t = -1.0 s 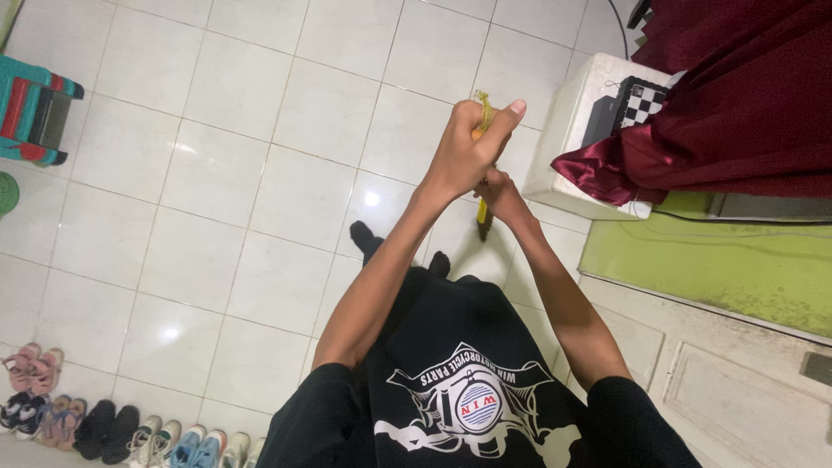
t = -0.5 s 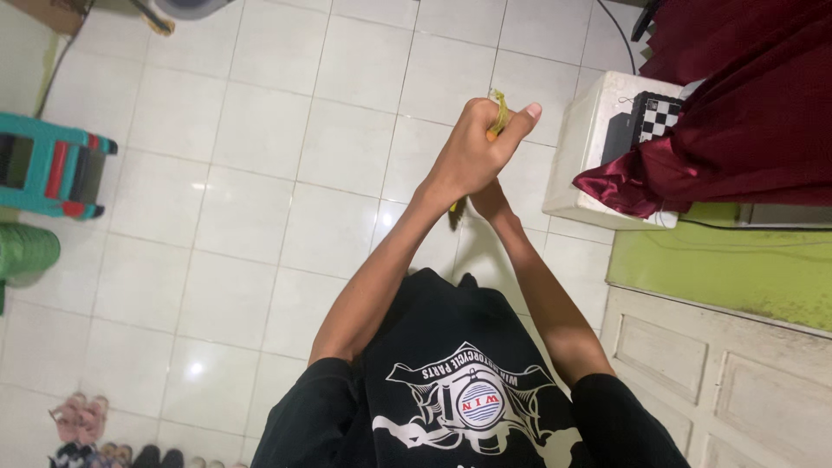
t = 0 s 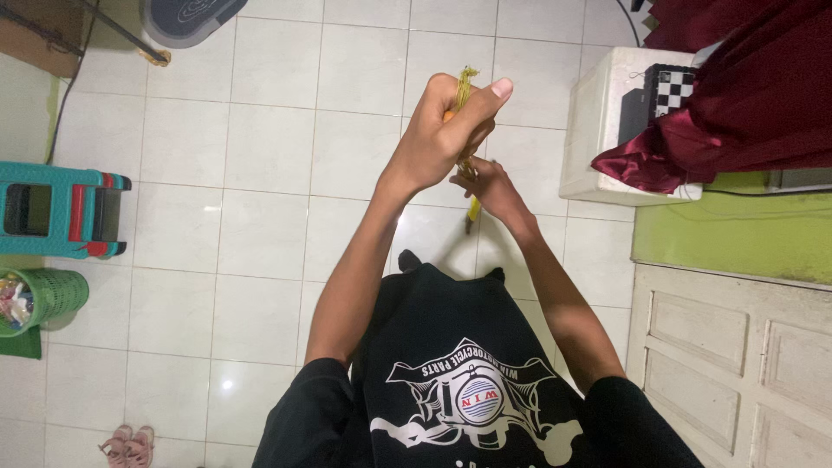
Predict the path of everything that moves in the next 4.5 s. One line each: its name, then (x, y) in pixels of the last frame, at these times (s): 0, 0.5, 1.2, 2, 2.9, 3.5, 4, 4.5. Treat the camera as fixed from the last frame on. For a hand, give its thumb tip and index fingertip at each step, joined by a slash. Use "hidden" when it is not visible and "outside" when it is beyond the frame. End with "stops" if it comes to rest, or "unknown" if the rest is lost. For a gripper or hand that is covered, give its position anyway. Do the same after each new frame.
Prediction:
yellow broom with dark bristles: (468, 172) (459, 193) (461, 152) (450, 168) (372, 202) (400, 186) (371, 215) (371, 256)
left hand: (500, 92)/(449, 143) (535, 129)/(484, 160) (487, 118)/(449, 171) (421, 148)/(426, 192) (338, 166)/(348, 224) (369, 178)/(380, 224) (346, 211)/(368, 257) (339, 265)/(366, 311)
right hand: (452, 178)/(461, 176) (456, 190)/(457, 184) (452, 148)/(448, 139) (449, 175)/(443, 166) (385, 204)/(382, 198) (412, 188)/(403, 182) (384, 222)/(386, 218) (404, 244)/(399, 237)

